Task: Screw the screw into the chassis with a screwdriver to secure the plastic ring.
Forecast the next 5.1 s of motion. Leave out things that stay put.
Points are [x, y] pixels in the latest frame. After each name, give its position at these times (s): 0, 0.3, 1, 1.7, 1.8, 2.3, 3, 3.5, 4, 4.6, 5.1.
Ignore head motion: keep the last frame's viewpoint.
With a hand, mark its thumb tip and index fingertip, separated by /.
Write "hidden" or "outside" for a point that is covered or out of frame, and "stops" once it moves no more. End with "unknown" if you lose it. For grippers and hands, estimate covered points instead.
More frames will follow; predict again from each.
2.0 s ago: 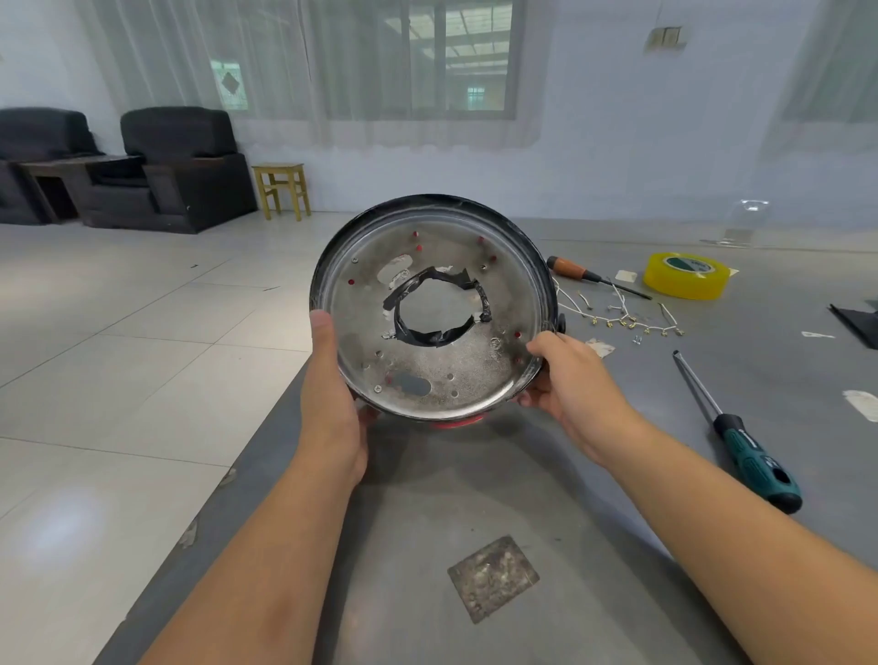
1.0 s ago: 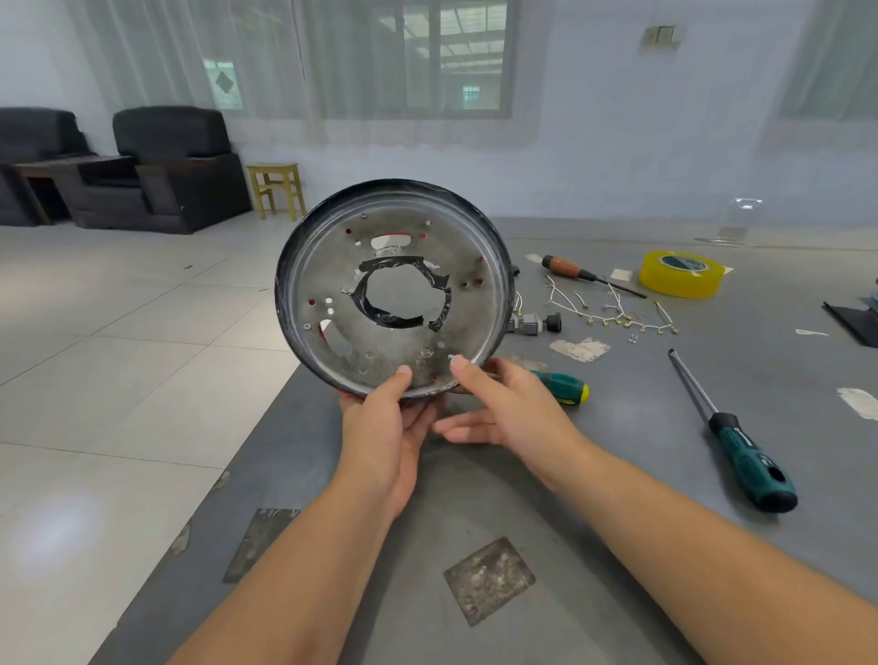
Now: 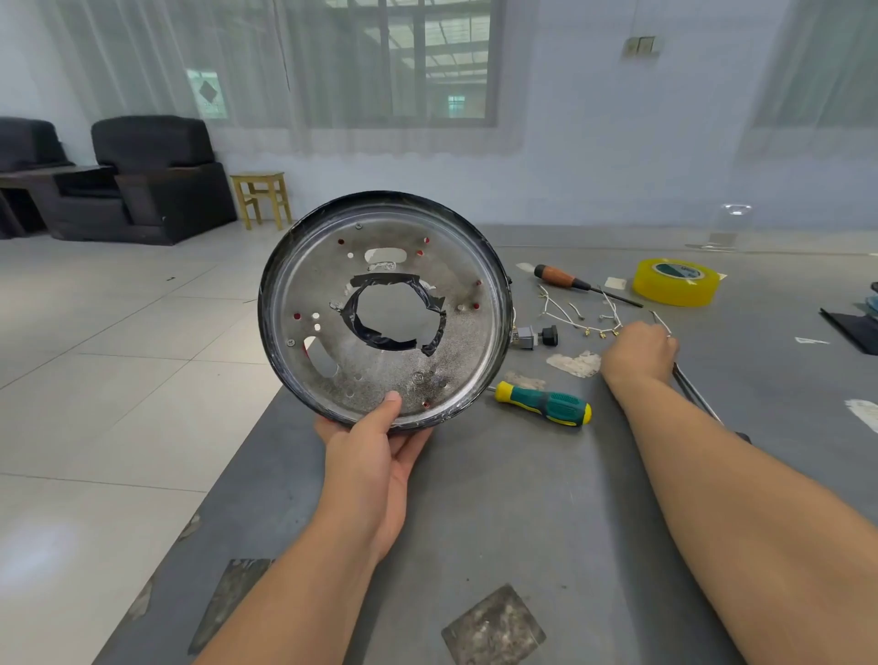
round metal chassis with red plastic ring: [386, 311] [388, 311] [375, 308] [354, 310] [353, 310] [365, 308] [422, 314] [440, 316] [445, 317] [448, 318] [460, 318]
small silver screw: hidden hidden [560, 319] [452, 464] [452, 463] [451, 444] [441, 432] [437, 432] [437, 432] [440, 434] hidden
left hand: [399, 398]/[368, 384] [401, 398]/[366, 382] [390, 399]/[348, 381] [374, 400]/[321, 379] [372, 398]/[320, 379] [378, 399]/[332, 379] [405, 402]/[370, 374] [412, 401]/[378, 369] [415, 402]/[382, 366] stops
right hand: [623, 347]/[627, 343] [615, 356]/[593, 344] [577, 348]/[561, 315] [460, 463]/[449, 439] [458, 461]/[452, 445] [457, 437]/[454, 436] [448, 427]/[447, 419] [437, 421]/[439, 419] [438, 421]/[440, 419] [441, 419]/[448, 421] [446, 418]/[455, 424]

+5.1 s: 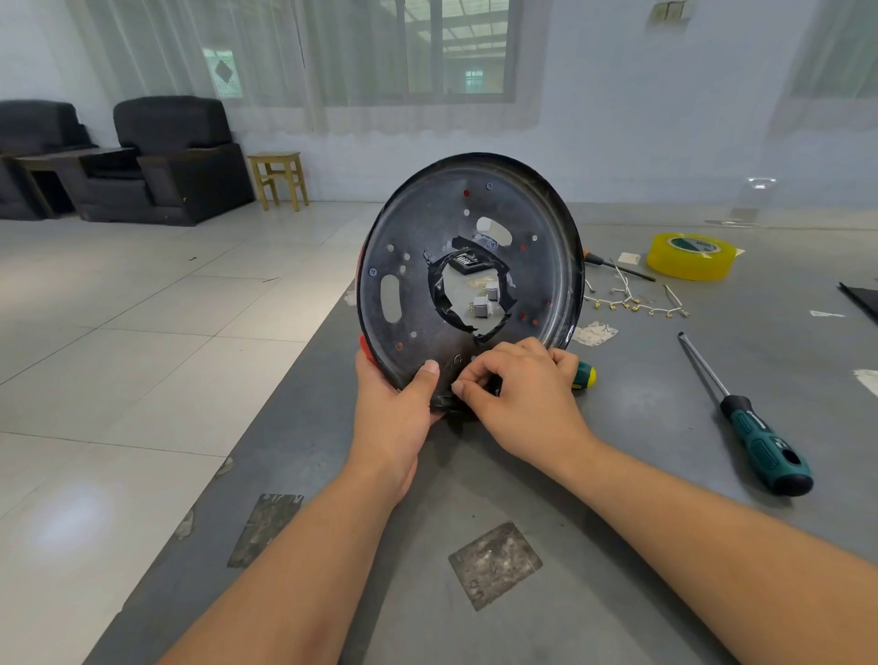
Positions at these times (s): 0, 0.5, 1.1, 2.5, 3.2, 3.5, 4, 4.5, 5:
round metal chassis with red plastic ring: [469, 284] [475, 286] [459, 283] [343, 272] [324, 273] [330, 270] [332, 268] [358, 274] [374, 279]
yellow and green screwdriver: [584, 374] [584, 374] hidden [499, 349] [476, 386] [474, 384] [474, 383] [466, 388] [477, 395]
small silver screw: hidden hidden [452, 385] [381, 363] [372, 361] [372, 362] [371, 361] [371, 368] [375, 371]
left hand: [431, 365]/[394, 327] [436, 367]/[405, 328] [428, 366]/[397, 329] [356, 353]/[311, 338] [345, 356]/[301, 345] [346, 354]/[301, 342] [344, 353]/[295, 338] [351, 355]/[310, 337] [359, 361]/[322, 338]
right hand: [455, 377]/[464, 383] [460, 376]/[471, 382] [457, 376]/[462, 383] [504, 355]/[499, 349] [480, 385]/[484, 384] [476, 385]/[479, 381] [471, 383]/[474, 374] [463, 389]/[463, 376] [480, 387]/[483, 386]

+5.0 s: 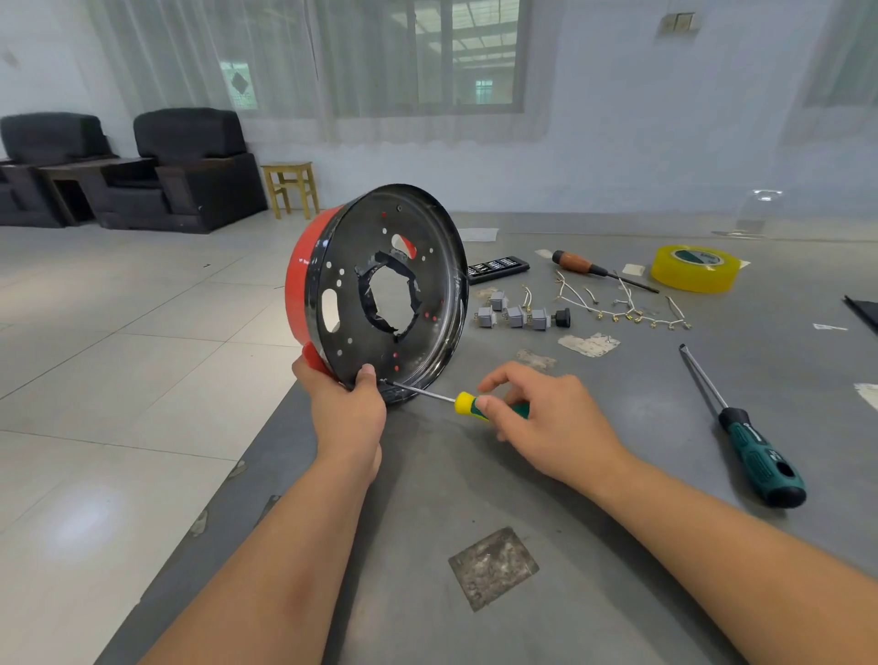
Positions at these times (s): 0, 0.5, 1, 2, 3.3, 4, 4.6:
round metal chassis with red plastic ring: [381, 292] [397, 293] [397, 294] [400, 295] [411, 297] stops
yellow and green screwdriver: [475, 406] [483, 411] [480, 413] [480, 417] [493, 418] [495, 423] [491, 425]
small silver screw: [381, 380] [390, 380] [391, 383] [392, 384] [401, 389] stops
left hand: [366, 371]/[332, 348] [379, 369]/[344, 344] [376, 371]/[341, 345] [377, 371]/[341, 346] [382, 376]/[345, 342] stops
right hand: [481, 397]/[485, 396] [481, 422]/[499, 412] [482, 433]/[502, 407] [483, 397]/[486, 417] [485, 422]/[507, 414] [487, 434]/[520, 422] [478, 429]/[516, 426]

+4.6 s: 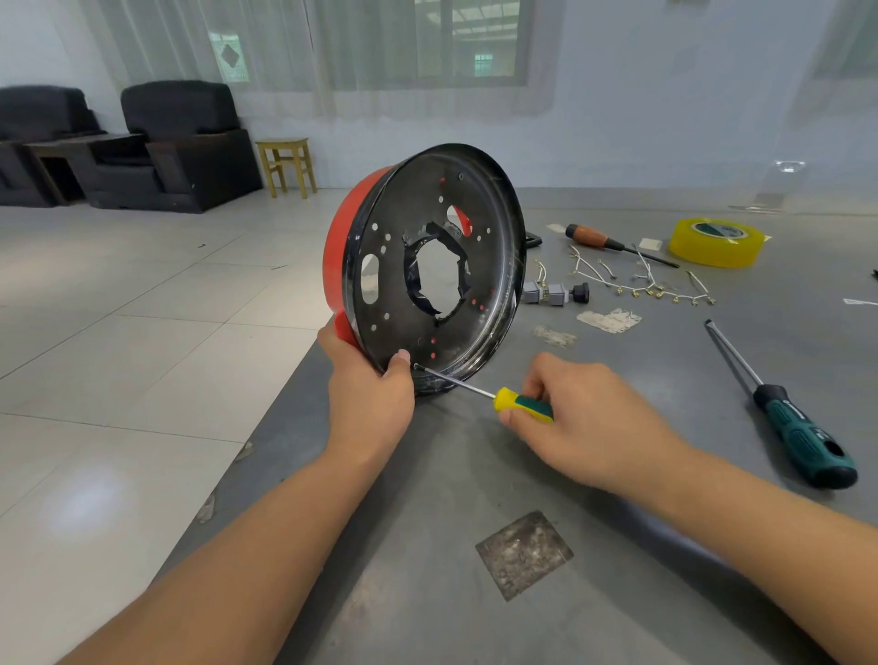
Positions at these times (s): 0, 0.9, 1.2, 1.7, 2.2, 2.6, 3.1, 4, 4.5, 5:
round metal chassis with red plastic ring: [428, 269] [427, 269] [430, 268] [401, 261] [380, 250] [402, 255] [449, 268] [447, 268] [438, 261] [448, 263]
yellow and green screwdriver: [514, 403] [505, 407] [506, 413] [515, 408] [580, 357] [578, 362] [606, 365] stops
small silver screw: [416, 366] [414, 364] [415, 365] [398, 359] [390, 353] [407, 358] [409, 369] [343, 294] [329, 261] [339, 260]
left hand: [397, 351]/[355, 315] [394, 353]/[360, 318] [403, 352]/[363, 309] [386, 345]/[347, 309] [372, 340]/[328, 310] [383, 338]/[347, 315] [363, 304]/[372, 313] [400, 331]/[420, 321] [401, 352]/[419, 337] [402, 337]/[426, 327]
right hand: [502, 408]/[542, 404] [486, 402]/[531, 423] [487, 398]/[507, 436] [497, 389]/[513, 427] [572, 354]/[586, 353] [559, 359]/[580, 355] [550, 313]/[536, 327] [501, 356]/[494, 337] [464, 361]/[465, 366] [481, 363]/[463, 380]

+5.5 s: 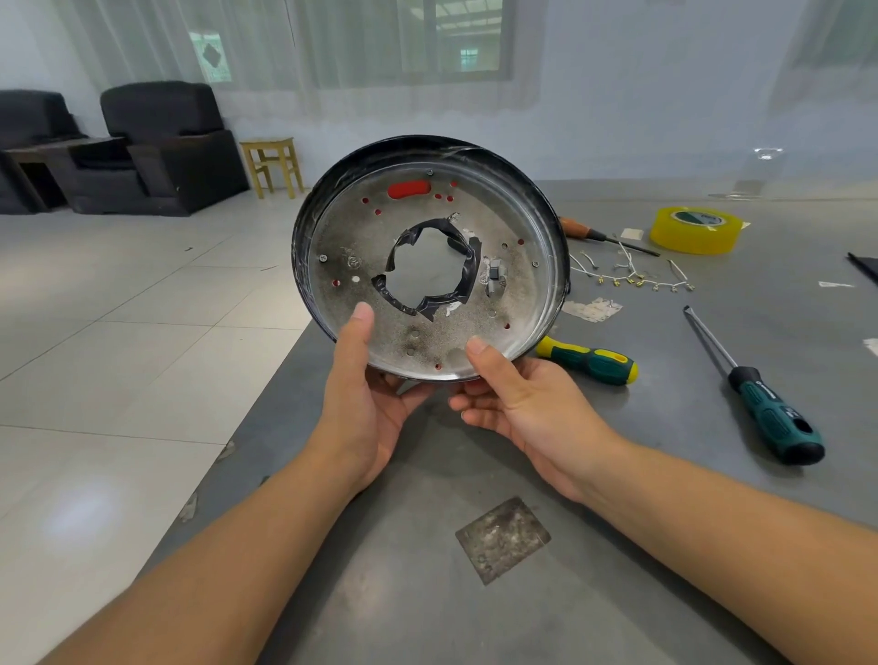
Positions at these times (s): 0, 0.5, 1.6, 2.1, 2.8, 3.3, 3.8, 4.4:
round metal chassis with red plastic ring: [431, 259] [426, 258] [396, 254] [402, 255] [387, 258] [411, 261] [432, 272] [439, 269]
small silver screw: [322, 258] [326, 279] [298, 274] [302, 270] [292, 278] [313, 267] [333, 257] [339, 252]
small silver screw: hidden hidden hidden hidden [514, 277] [433, 366] [435, 369] [426, 379]
left hand: [368, 306]/[407, 305] [414, 336]/[436, 336] [383, 333]/[389, 324] [384, 333]/[388, 322] [377, 336]/[378, 324] [387, 336]/[383, 320] [388, 329]/[386, 319] [391, 327]/[385, 315]
right hand: [472, 340]/[450, 366] [475, 334]/[461, 341] [600, 300]/[614, 295] [610, 299]/[610, 301] [526, 282]/[520, 280] [439, 366]/[441, 359] [443, 370]/[436, 367] [426, 371]/[424, 372]

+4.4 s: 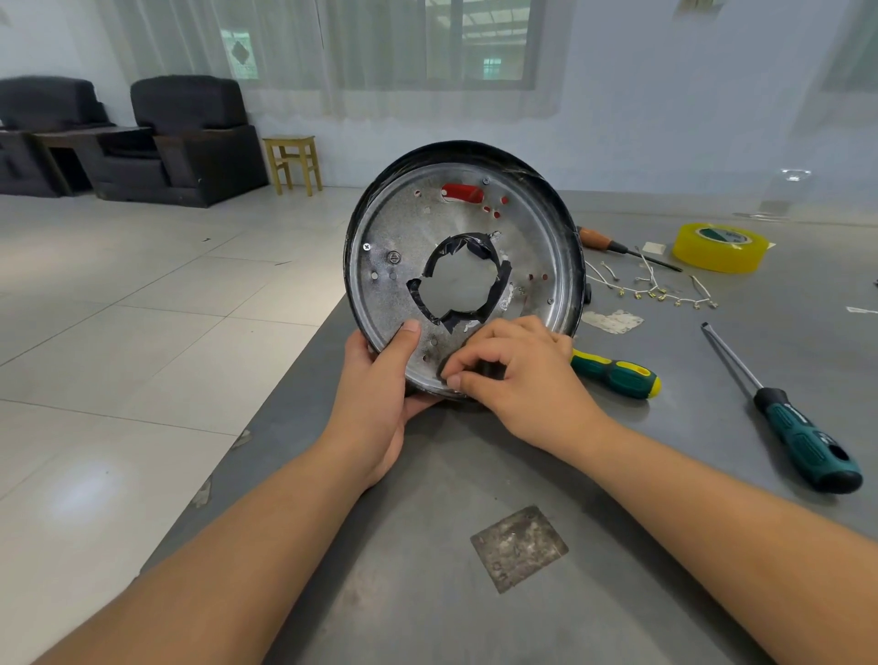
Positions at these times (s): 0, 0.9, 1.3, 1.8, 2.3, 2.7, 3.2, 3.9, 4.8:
round metal chassis with red plastic ring: [465, 270] [464, 271] [473, 269] [467, 269] [451, 266] [406, 255] [384, 252] [372, 248] [393, 244]
yellow and green screwdriver: [594, 367] [594, 367] [594, 367] [594, 367] [594, 367] [585, 357] [598, 335] [520, 385] [517, 387]
small silver screw: [366, 247] [367, 247] [375, 243] [367, 248] [352, 251] [310, 256] [287, 255] [276, 261] [296, 254]
small silver screw: [446, 380] [448, 375] [448, 376] [447, 377] [442, 369] [421, 356] [401, 350] stops
left hand: [414, 325]/[407, 313] [415, 324]/[408, 313] [418, 337]/[412, 317] [414, 336]/[409, 317] [406, 332]/[399, 312] [382, 329]/[364, 309] [360, 328]/[336, 312] [356, 324]/[336, 321] [365, 323]/[341, 313]
right hand: [446, 372]/[445, 372] [451, 368]/[456, 371] [449, 368]/[455, 372] [450, 370]/[454, 369] [494, 344]/[486, 332] [563, 357]/[588, 347] [582, 337]/[594, 358] [512, 395]/[502, 391] [504, 396]/[500, 384]

